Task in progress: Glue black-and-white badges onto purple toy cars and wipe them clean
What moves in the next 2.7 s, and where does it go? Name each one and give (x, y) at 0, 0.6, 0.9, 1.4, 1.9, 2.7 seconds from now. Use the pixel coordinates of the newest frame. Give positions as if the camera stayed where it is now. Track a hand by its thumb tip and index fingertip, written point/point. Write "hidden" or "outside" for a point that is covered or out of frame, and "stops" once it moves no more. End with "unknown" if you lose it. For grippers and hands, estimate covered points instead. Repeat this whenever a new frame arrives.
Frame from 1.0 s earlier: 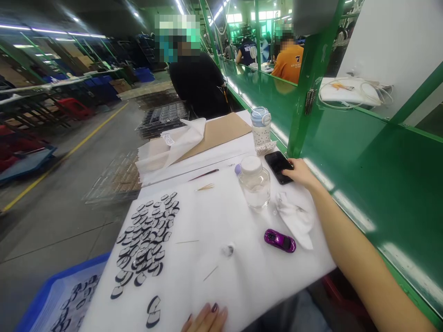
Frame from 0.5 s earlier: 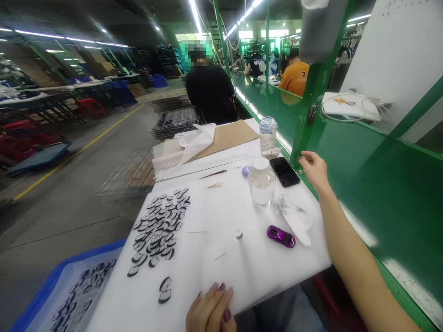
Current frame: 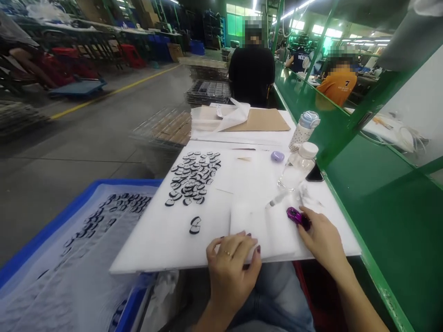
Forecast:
purple toy car: (298, 218) (272, 239) stops
clear glue syringe: (284, 194) (285, 190) (313, 199) (309, 216) (308, 218) (309, 239)
left hand: (251, 246)/(257, 242) (273, 253)/(267, 223) (268, 253)/(268, 222) stops
right hand: (301, 225)/(299, 209) (274, 213)/(277, 204) (289, 204)/(285, 200) (340, 204)/(312, 236) (333, 205)/(307, 237) (348, 238)/(311, 254)

